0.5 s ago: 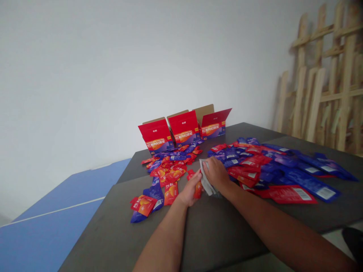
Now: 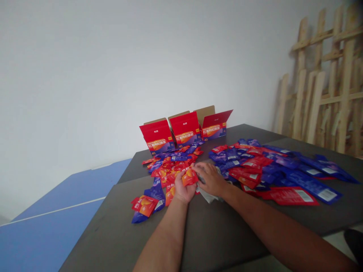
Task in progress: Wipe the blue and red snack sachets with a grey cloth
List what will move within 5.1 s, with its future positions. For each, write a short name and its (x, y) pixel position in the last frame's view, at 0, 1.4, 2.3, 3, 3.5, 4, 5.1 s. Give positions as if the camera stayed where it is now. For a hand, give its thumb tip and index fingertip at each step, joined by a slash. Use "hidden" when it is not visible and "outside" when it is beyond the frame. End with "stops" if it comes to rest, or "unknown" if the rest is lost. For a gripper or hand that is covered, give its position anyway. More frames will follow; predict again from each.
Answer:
grey cloth: (209, 193) (216, 196) (215, 192) (206, 196) (215, 184) (206, 202) (206, 198)
red snack sachet: hidden (192, 176) (192, 175) (195, 172) (200, 180) (192, 174) (199, 181)
left hand: (186, 171)/(192, 164) (214, 184)/(217, 181) (185, 168)/(198, 169) (191, 168)/(204, 172) (197, 171)/(205, 172) (187, 168)/(200, 172) (200, 173)/(202, 179)
right hand: (199, 181)/(193, 169) (194, 157)/(195, 153) (205, 175)/(205, 168) (199, 187)/(199, 182) (211, 167)/(211, 166) (194, 193)/(191, 187) (197, 181)/(194, 180)

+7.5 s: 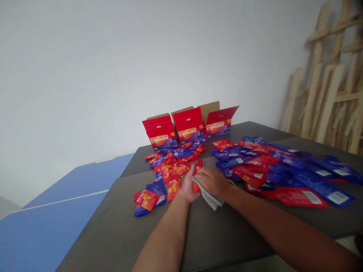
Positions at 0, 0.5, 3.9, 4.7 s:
grey cloth: (210, 196) (215, 182) (222, 191) (217, 193)
red snack sachet: hidden hidden (196, 156) (192, 171)
left hand: (194, 165)/(205, 173) (198, 167)/(207, 171) (214, 178)/(213, 170) (186, 164)/(194, 162)
right hand: (198, 180)/(194, 179) (212, 162)/(208, 160) (199, 152)/(199, 154) (206, 184)/(208, 167)

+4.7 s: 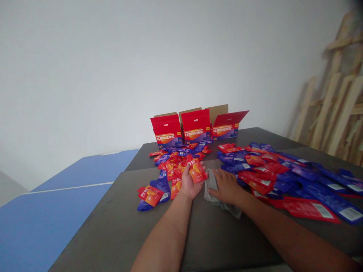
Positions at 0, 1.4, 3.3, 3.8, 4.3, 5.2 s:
grey cloth: (220, 195) (225, 176) (215, 185) (220, 180) (220, 194) (214, 194)
red snack sachet: (196, 171) (205, 178) (203, 186) (195, 172) (201, 173) (202, 171)
left hand: (191, 164)/(199, 162) (206, 176)/(212, 171) (208, 172)/(212, 177) (194, 166)/(198, 164) (202, 168)/(202, 166) (198, 165)/(206, 171)
right hand: (209, 185)/(212, 169) (222, 166)/(218, 161) (213, 175)/(207, 168) (219, 167)/(216, 160) (212, 184)/(204, 181) (207, 186)/(199, 180)

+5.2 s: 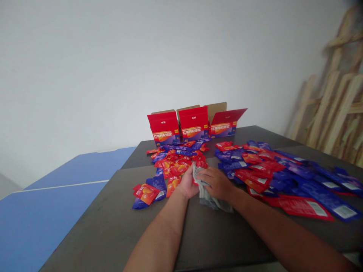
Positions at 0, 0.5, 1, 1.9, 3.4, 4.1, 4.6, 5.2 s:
grey cloth: (209, 193) (217, 180) (207, 194) (211, 197) stops
red snack sachet: (199, 170) (201, 175) (200, 173) (197, 170) (249, 151) hidden hidden hidden
red snack sachet: hidden hidden hidden hidden hidden (178, 169) (182, 164) (204, 172)
right hand: (203, 184)/(195, 179) (217, 165)/(213, 159) (203, 183)/(196, 177) (204, 177)/(200, 164) (259, 156)/(252, 152) (183, 175)/(176, 166) (186, 164)/(181, 161) (209, 174)/(200, 169)

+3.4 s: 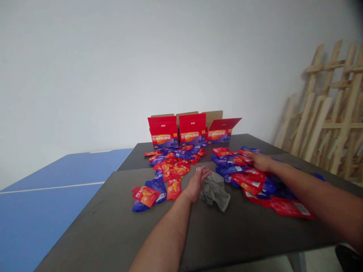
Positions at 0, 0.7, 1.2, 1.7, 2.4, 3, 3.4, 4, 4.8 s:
grey cloth: (215, 190) (215, 190) (215, 190) (215, 190) (221, 188) (223, 190) (224, 185) (224, 187) (213, 196)
red snack sachet: hidden (177, 172) (182, 167) (203, 176) (192, 171) (200, 174) (199, 173) (205, 180) (197, 173)
right hand: (253, 161)/(246, 158) (182, 178)/(175, 169) (187, 167)/(181, 164) (208, 178)/(200, 172) (210, 179)/(205, 171) (207, 182)/(201, 177) (214, 172)/(210, 169) (213, 177)/(206, 173) (201, 193)/(194, 188)

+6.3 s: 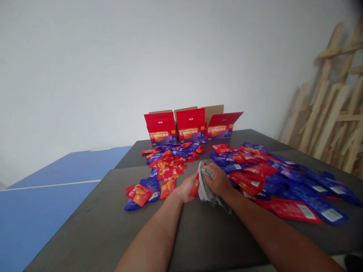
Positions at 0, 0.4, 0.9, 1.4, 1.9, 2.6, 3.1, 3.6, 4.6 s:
grey cloth: (208, 189) (214, 183) (207, 197) (215, 187) (203, 194) (213, 185) (199, 202) (210, 188) (204, 186)
red snack sachet: (196, 184) (191, 175) (193, 169) (200, 181) (193, 168) (199, 183) (193, 170) (198, 186) (187, 168)
left hand: (202, 170)/(209, 177) (191, 169)/(196, 169) (191, 165)/(191, 164) (201, 172)/(204, 171) (189, 164)/(200, 169) (201, 172)/(209, 175) (189, 165)/(202, 173) (202, 173)/(209, 178) (189, 164)/(196, 162)
right hand: (204, 173)/(201, 170) (213, 162)/(212, 162) (200, 184)/(195, 183) (211, 168)/(207, 166) (197, 184)/(195, 178) (210, 164)/(209, 165) (193, 190)/(192, 188) (207, 166)/(205, 165) (203, 175)/(200, 171)

